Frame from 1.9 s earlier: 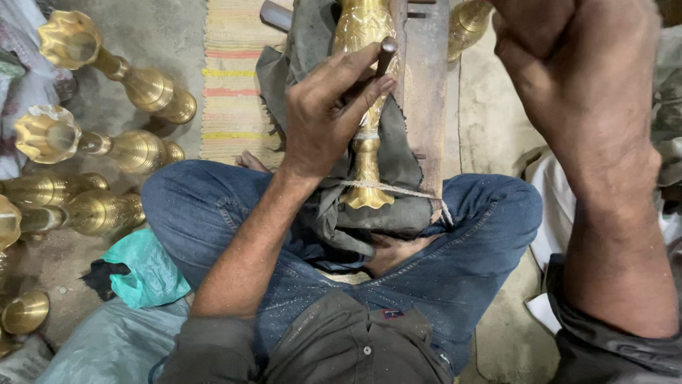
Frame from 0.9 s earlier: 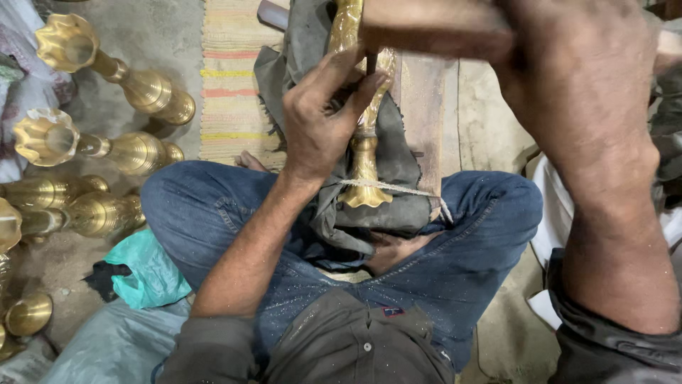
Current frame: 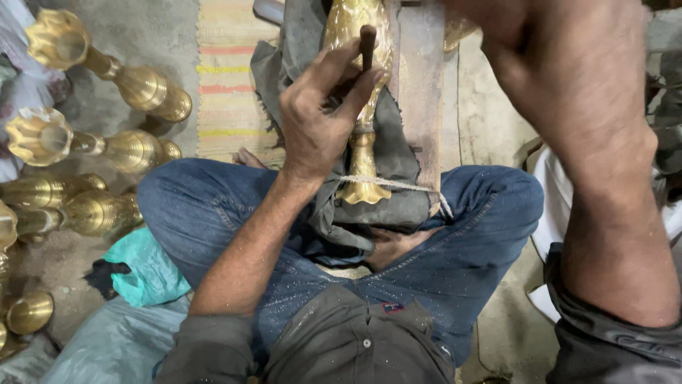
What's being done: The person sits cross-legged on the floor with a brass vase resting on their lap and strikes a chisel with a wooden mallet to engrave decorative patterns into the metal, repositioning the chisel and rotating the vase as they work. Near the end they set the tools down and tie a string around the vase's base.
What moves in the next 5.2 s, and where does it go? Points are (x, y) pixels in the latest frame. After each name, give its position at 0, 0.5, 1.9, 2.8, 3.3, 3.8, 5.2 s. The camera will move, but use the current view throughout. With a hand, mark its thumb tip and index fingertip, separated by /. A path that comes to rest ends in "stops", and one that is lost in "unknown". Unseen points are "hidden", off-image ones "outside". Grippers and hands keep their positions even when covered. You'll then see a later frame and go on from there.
small steel chisel: (367, 53) (369, 60) (368, 84) (375, 89) (378, 92) (250, 27) (330, 173)
wooden mallet stick: (511, 13) (510, 22) (513, 62) (511, 68) (512, 43) (520, 155) hidden
white string loop: (391, 183) (391, 183) (391, 183) (391, 183) (391, 183) (391, 183) (374, 177)
left hand: (376, 80)/(360, 44) (378, 84)/(367, 53) (379, 93)/(368, 63) (384, 98)/(376, 72) (384, 107)/(377, 81) (268, 31)/(254, 11) (357, 170)/(351, 159)
right hand: (515, 52)/(522, 45) (508, 62)/(529, 37) (519, 79)/(518, 56) (511, 76)/(516, 56) (507, 84)/(522, 68) (494, 184)/(525, 160) (399, 178)/(410, 170)

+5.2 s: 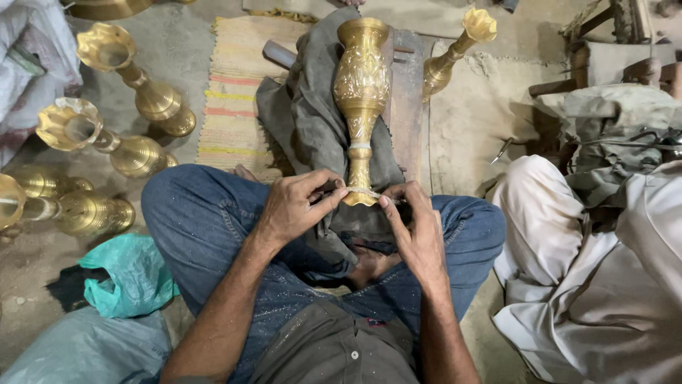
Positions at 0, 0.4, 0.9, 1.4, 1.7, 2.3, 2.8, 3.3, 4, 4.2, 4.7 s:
engraved brass vase: (361, 105) (361, 105) (361, 105) (363, 106) (420, 163) (474, 134) (361, 82) (228, 62) (225, 81) (220, 87) (214, 80)
small steel chisel: (320, 193) (316, 196) (311, 222) (298, 198) (280, 193) (281, 190) hidden hidden hidden hidden hidden
gray cloth: (320, 133) (320, 133) (320, 133) (320, 133) (320, 133) (320, 133) (320, 133) (320, 133) (320, 133) (338, 140) (361, 121)
white string loop: (364, 192) (361, 196) (350, 225) (339, 205) (371, 201) stops
left hand: (344, 192)/(339, 182) (340, 196)/(334, 187) (331, 232)/(328, 223) (326, 208)/(320, 198) (311, 201)/(306, 192) (311, 191)/(308, 183) (384, 120)/(371, 81) (246, 9)/(224, 14) (247, 44)/(219, 30) (239, 49)/(204, 24) (232, 42)/(179, 14)
right hand: (381, 199)/(390, 194) (380, 205)/(384, 200) (366, 245)/(373, 233) (387, 221)/(390, 211) (540, 220)/(543, 227) (543, 147)/(540, 157) (466, 142)/(480, 125) (466, 53)/(529, 17) (403, 49)/(420, 14) (334, 34)/outside outside

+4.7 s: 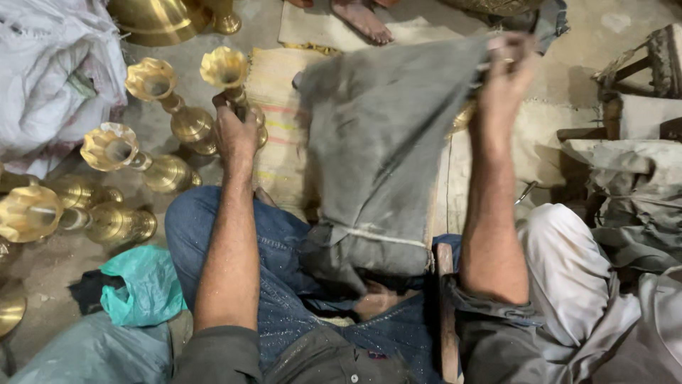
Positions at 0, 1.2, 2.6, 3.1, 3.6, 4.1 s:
engraved brass vase: (465, 113) (465, 113) (465, 113) (487, 100) (381, 147) (379, 143)
gray cloth: (378, 160) (372, 182) (397, 198) stops
white string loop: (379, 237) (379, 237) (379, 237) (379, 237) (379, 237) (346, 231)
left hand: (264, 75)/(219, 49) (308, 140)/(299, 150) (330, 195)/(322, 187) (328, 196)/(325, 187) (324, 189)/(322, 182) (334, 217)/(327, 206)
right hand: outside (380, 326)/(400, 317) (451, 70)/(516, 37) (483, 87)/(503, 75) (386, 210)/(354, 190) (378, 239)/(367, 221)

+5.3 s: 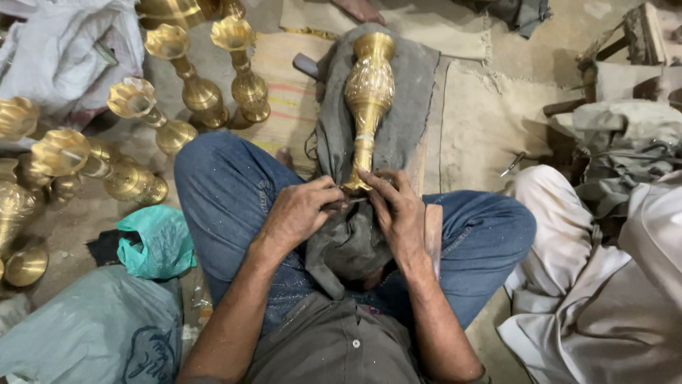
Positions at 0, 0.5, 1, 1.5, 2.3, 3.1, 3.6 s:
small steel chisel: hidden (322, 197) hidden hidden (331, 179) (327, 187) (323, 189)
wooden mallet stick: (433, 251) (433, 251) (433, 251) (433, 251) (433, 251) (417, 290) (421, 285)
white string loop: (356, 198) (363, 200) (366, 197) (364, 190) (387, 194) stops
left hand: (337, 211)/(342, 194) (352, 209)/(345, 198) (363, 194)/(346, 191) (393, 134)/(374, 152) (363, 176)/(352, 172) (350, 183)/(348, 169) (347, 184)/(345, 174)
right hand: (369, 194)/(363, 171) (365, 214)/(359, 170) (371, 215)/(373, 181) (372, 203)/(366, 177) (418, 173)/(422, 192) (424, 258)/(449, 223) (465, 247)/(468, 237)

